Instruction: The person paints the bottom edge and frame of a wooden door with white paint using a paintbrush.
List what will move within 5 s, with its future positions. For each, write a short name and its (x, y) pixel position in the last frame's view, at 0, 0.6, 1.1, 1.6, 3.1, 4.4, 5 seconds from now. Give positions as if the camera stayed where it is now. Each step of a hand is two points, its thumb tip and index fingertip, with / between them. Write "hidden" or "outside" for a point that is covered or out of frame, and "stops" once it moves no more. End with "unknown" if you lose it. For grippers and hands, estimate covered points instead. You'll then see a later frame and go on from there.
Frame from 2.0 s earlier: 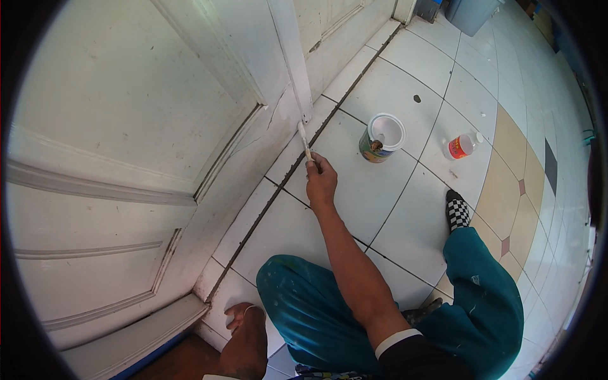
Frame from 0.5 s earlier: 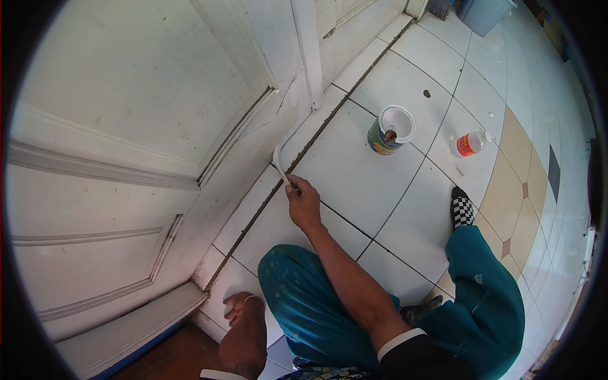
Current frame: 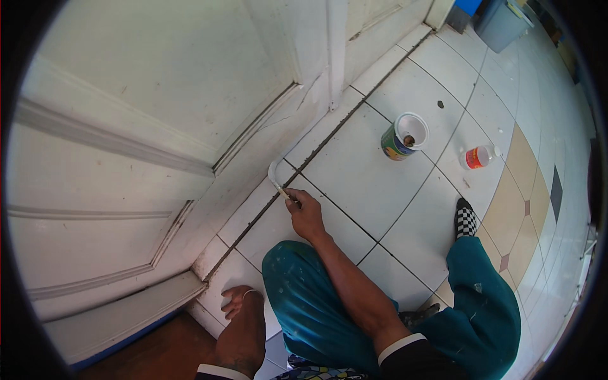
paintbrush with orange-tipped wooden handle: (284, 193) (329, 154) (273, 209) (281, 181) (268, 208) (450, 232) (515, 75)
left hand: (234, 288)/(229, 299) (238, 284)/(233, 293) (240, 281)/(234, 289) (242, 279)/(235, 285) (261, 265)/(253, 267) (263, 247)/(255, 245) (179, 202)/(171, 201)
right hand: (287, 201)/(286, 189) (327, 164)/(327, 154) (283, 210)/(281, 202) (284, 186)/(285, 177) (270, 210)/(279, 212) (382, 324)/(408, 205) (521, 77)/(513, 61)

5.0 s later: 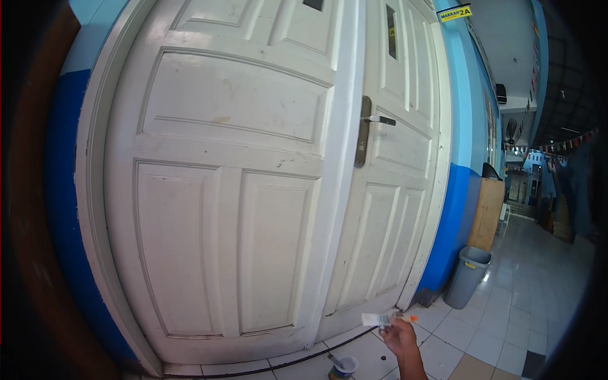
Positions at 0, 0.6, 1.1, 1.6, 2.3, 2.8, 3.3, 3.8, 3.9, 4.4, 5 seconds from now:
paintbrush with orange-tipped wooden handle: (389, 320) (384, 344) (353, 354) (354, 359) (387, 349) (325, 318) (324, 319) (339, 274) (343, 255) (315, 329) (312, 330)
left hand: (189, 337)/(183, 332) (175, 373)/outside outside (190, 379)/outside outside outside stops
right hand: (391, 320)/(391, 315) (380, 343)/(381, 342) (351, 357)/(354, 354) (353, 360)/(355, 358) (387, 348)/(388, 347) (322, 321)/(320, 317) (325, 321)/(318, 318) (331, 274)/(330, 268) (337, 254)/(335, 248) (318, 332)/(310, 328) (315, 333)/(305, 329)

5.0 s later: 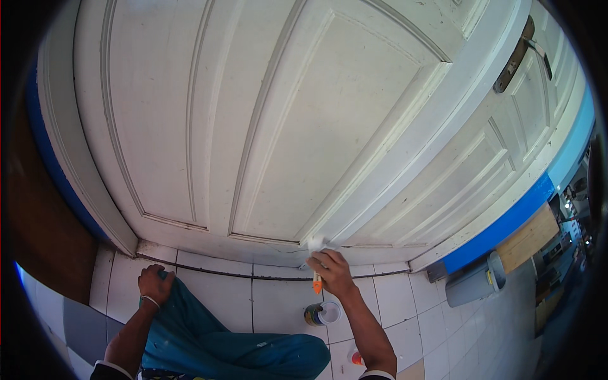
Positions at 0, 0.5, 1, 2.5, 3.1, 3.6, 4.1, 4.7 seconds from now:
paintbrush with orange-tipped wooden handle: (316, 265) (362, 229) (432, 150) (339, 308) (362, 325) (319, 325) (264, 276) (261, 289)
left hand: (172, 276)/(162, 270) (171, 276)/(161, 270) (172, 277)/(162, 271) (166, 273)/(158, 268) (172, 275)/(162, 269) (182, 290)/(175, 280) (218, 328)/(206, 316) (224, 325)/(211, 316)
right hand: (317, 269)/(309, 261) (357, 225)/(354, 218) (420, 150)/(421, 138) (335, 309)/(341, 305) (361, 322)/(363, 322) (320, 327)/(324, 320) (259, 274)/(265, 271) (267, 291)/(265, 286)

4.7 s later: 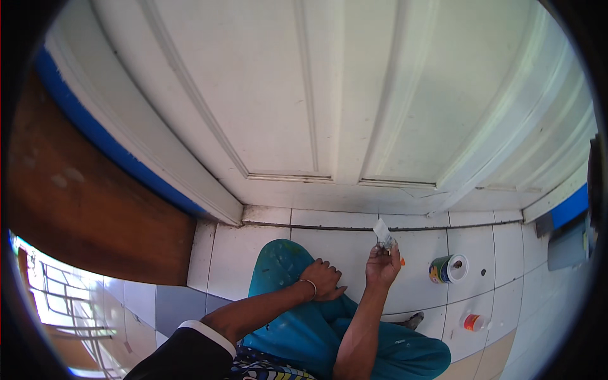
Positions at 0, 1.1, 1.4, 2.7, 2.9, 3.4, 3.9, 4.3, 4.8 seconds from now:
paintbrush with orange-tipped wooden handle: (389, 244) (413, 219) (410, 223) (411, 230) (413, 216) (405, 223) (427, 226) (437, 224) (441, 216)
right hand: (397, 246)/(394, 240) (407, 216)/(412, 212) (402, 219)/(411, 215) (406, 228)/(411, 227) (404, 214)/(408, 211) (402, 222)/(407, 216) (423, 222)/(430, 216) (432, 219)/(439, 215) (437, 212)/(442, 207)

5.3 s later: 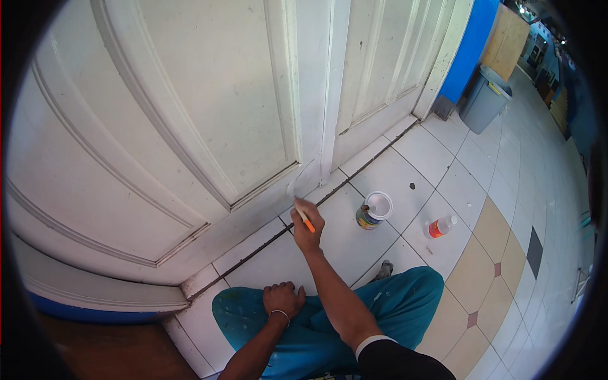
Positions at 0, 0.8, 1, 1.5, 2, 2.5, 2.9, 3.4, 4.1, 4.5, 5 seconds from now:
paintbrush with orange-tipped wooden handle: (299, 210) (291, 214) (318, 204) (331, 195) (330, 198) (330, 202) (334, 205) (331, 199) (323, 192) (292, 217) (309, 224)
right hand: (298, 210)/(300, 201) (290, 214)/(289, 207) (311, 204)/(313, 197) (332, 195)/(331, 190) (326, 195)/(329, 190) (327, 197)/(331, 194) (331, 198)/(334, 195) (332, 195)/(333, 193) (327, 195)/(327, 187) (291, 218)/(291, 211) (320, 225)/(314, 218)

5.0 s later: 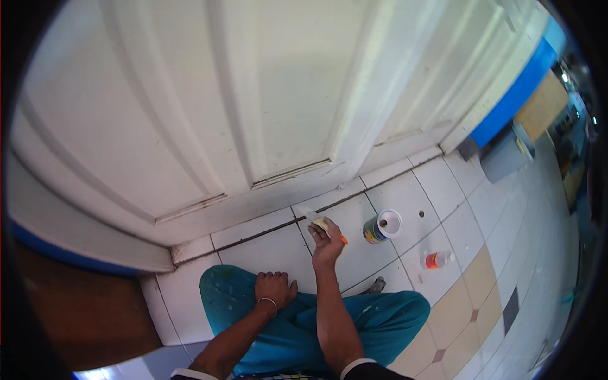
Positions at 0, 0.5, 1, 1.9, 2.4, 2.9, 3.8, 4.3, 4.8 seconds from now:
paintbrush with orange-tipped wooden handle: (320, 223) (322, 239) (298, 239) (320, 218) (384, 264) (409, 217) (417, 228) (416, 236) (337, 247)
left hand: (294, 284)/(283, 283) (298, 284)/(287, 283) (237, 273)/(230, 269) stops
right hand: (330, 227)/(326, 219) (334, 245)/(332, 244) (300, 246)/(300, 238) (318, 218)/(321, 214) (388, 271)/(387, 262) (415, 216)/(413, 217) (422, 234)/(423, 227) (419, 238)/(414, 234) (337, 259)/(337, 241)

